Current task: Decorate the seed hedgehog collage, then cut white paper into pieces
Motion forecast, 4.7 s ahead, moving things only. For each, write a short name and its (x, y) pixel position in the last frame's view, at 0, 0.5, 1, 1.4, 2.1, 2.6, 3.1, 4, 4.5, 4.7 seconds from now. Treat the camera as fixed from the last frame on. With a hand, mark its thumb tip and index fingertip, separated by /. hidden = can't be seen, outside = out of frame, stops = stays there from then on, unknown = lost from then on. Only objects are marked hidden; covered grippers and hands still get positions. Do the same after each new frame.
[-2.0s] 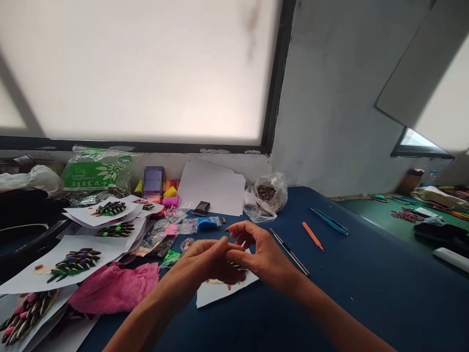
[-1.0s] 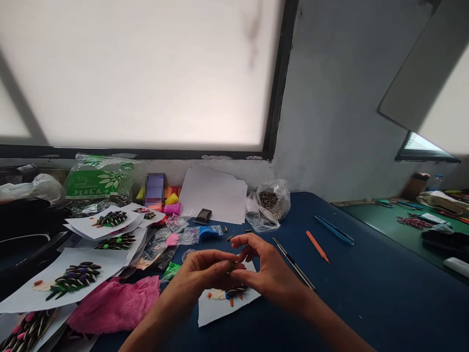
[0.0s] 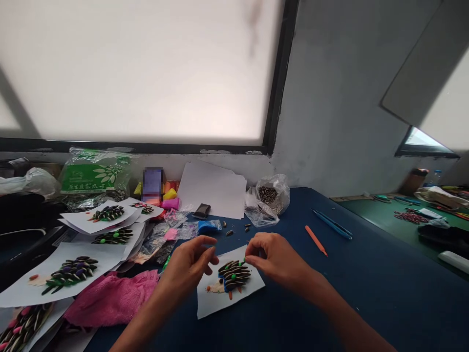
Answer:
left hand: (223, 246)/(221, 245) (222, 250)/(222, 255) (223, 253)/(222, 258) (223, 254)/(223, 260) (220, 254)/(222, 260) (224, 256)/(225, 264) (226, 265)/(234, 268) (228, 276)/(243, 283) (229, 273)/(240, 285) (226, 270)/(236, 279)
right hand: (247, 257)/(246, 264) (249, 265)/(245, 272) (248, 264)/(244, 271) (248, 265)/(246, 275) (250, 265)/(250, 276) (250, 270)/(246, 274) (252, 269)/(246, 275) (252, 269)/(240, 275) (251, 267)/(247, 274) (253, 263)/(249, 273)

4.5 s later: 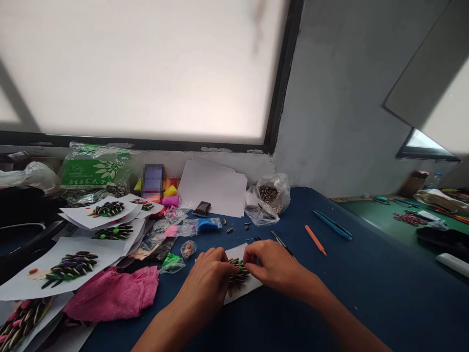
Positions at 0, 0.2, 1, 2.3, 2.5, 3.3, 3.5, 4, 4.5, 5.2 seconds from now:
seed hedgehog collage on white paper: (233, 279) (233, 279) (231, 278) (234, 263) (234, 263) (230, 266) stops
small bag of green clay: (171, 261) (171, 261) hidden hidden (170, 257) (225, 242) (235, 239) (228, 267) (221, 224) (194, 219)
left hand: (229, 270)/(240, 283) (226, 267)/(236, 277) (193, 256)/(198, 260) (179, 240)/(184, 242) (169, 260)/(179, 249) (211, 233)/(205, 238) (196, 226)/(192, 228) (225, 246)/(222, 255) (192, 242)/(194, 231) (193, 239)/(195, 223)
right hand: (252, 265)/(247, 272) (253, 261)/(249, 271) (261, 246)/(261, 257) (262, 246)/(258, 249) (261, 238)/(255, 239) (227, 238)/(231, 249) (235, 233)/(242, 247) (222, 251)/(229, 264) (227, 217)/(225, 222) (215, 229)/(209, 220)

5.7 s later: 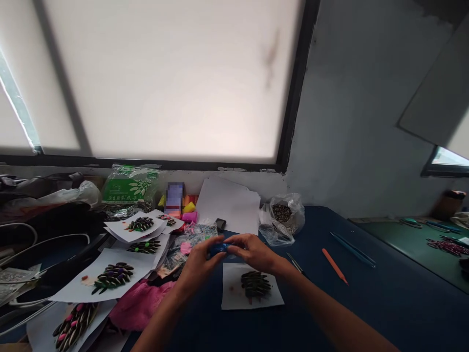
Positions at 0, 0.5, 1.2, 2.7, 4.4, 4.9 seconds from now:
seed hedgehog collage on white paper: (251, 286) (251, 286) (251, 286) (248, 290) (192, 255) (150, 248)
small bag of blue clay: (218, 249) (222, 252) (226, 237) stops
left hand: (225, 250)/(224, 234) (225, 244)/(223, 248) (207, 257)/(210, 243) (218, 263)/(222, 268) unknown
right hand: (227, 245)/(222, 246) (228, 238)/(232, 249) (255, 233)/(250, 238) (268, 268)/(263, 272) (218, 254)/(219, 249) (179, 245)/(186, 240)

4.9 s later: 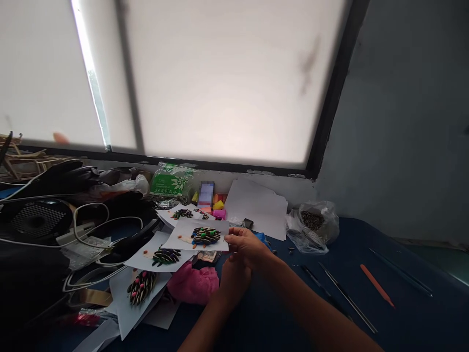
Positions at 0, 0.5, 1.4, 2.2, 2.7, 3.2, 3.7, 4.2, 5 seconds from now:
seed hedgehog collage on white paper: (199, 236) (172, 236) (165, 245) stops
blank white paper sheet: (256, 211) (256, 211) (256, 211) (256, 211) (256, 211) (257, 210) (258, 210) (255, 207) (276, 236)
left hand: (242, 262)/(246, 258) (260, 272)/(259, 258) (261, 268)/(261, 260) (269, 260)/(266, 247) (268, 260)/(265, 247) (267, 261)/(265, 247) (268, 261)/(264, 248) (266, 255)/(267, 243) (262, 245)/(267, 240)
right hand: (219, 237)/(224, 234) (193, 235)/(196, 233) (231, 252)/(227, 254) (277, 236)/(279, 232) (268, 239)/(267, 231) (270, 240)/(270, 232) (279, 214)/(279, 214) (288, 200)/(284, 204) (307, 262)/(299, 245)

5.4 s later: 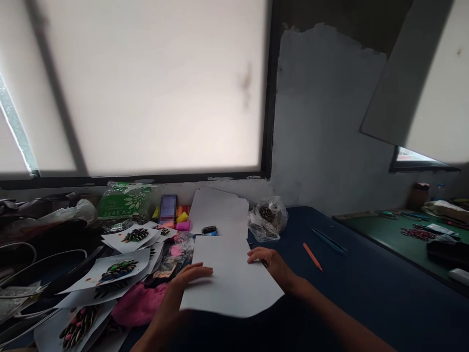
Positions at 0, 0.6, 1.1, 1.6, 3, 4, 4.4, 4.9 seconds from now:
blank white paper sheet: (229, 275) (222, 277) (230, 277) (226, 289) (223, 276) (225, 276) (227, 279) (230, 276)
left hand: (205, 297)/(211, 276) (205, 279)/(204, 276) (208, 279)/(199, 269) (202, 293)/(195, 280) (206, 259)/(200, 251) (200, 250)/(195, 242) (202, 252)/(203, 258) (209, 258)/(206, 258)
right hand: (250, 270)/(246, 265) (257, 275)/(260, 283) (265, 276)/(265, 283) (255, 275)/(250, 267) (252, 263)/(255, 242) (255, 248)/(243, 252) (255, 246)/(248, 258) (255, 247)/(249, 255)

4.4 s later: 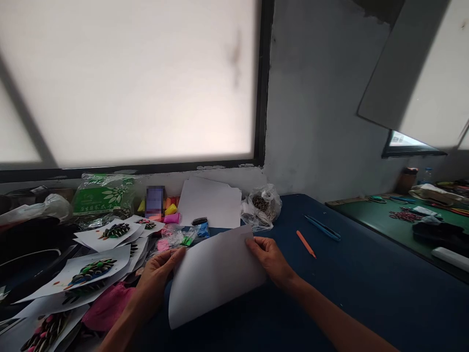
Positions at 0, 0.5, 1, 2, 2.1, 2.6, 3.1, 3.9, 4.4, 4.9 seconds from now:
blank white paper sheet: (215, 274) (220, 269) (219, 271) (217, 275) (215, 278) (210, 284) (213, 279) (214, 285) stops
left hand: (188, 246)/(190, 252) (196, 252)/(196, 251) (194, 255)/(193, 253) (192, 252)/(189, 254) (191, 254)/(188, 259) (188, 263)/(181, 274) (179, 252)/(180, 244) (238, 294)/(231, 268) (240, 295)/(231, 268) (231, 294)/(223, 268)
right hand: (246, 238)/(239, 249) (246, 238)/(241, 246) (247, 237)/(244, 248) (244, 243)/(245, 254) (244, 245)/(244, 256) (241, 254)/(241, 262) (238, 249)/(238, 254) (238, 252)/(237, 254) (234, 256)/(229, 247) (216, 288)/(219, 261)

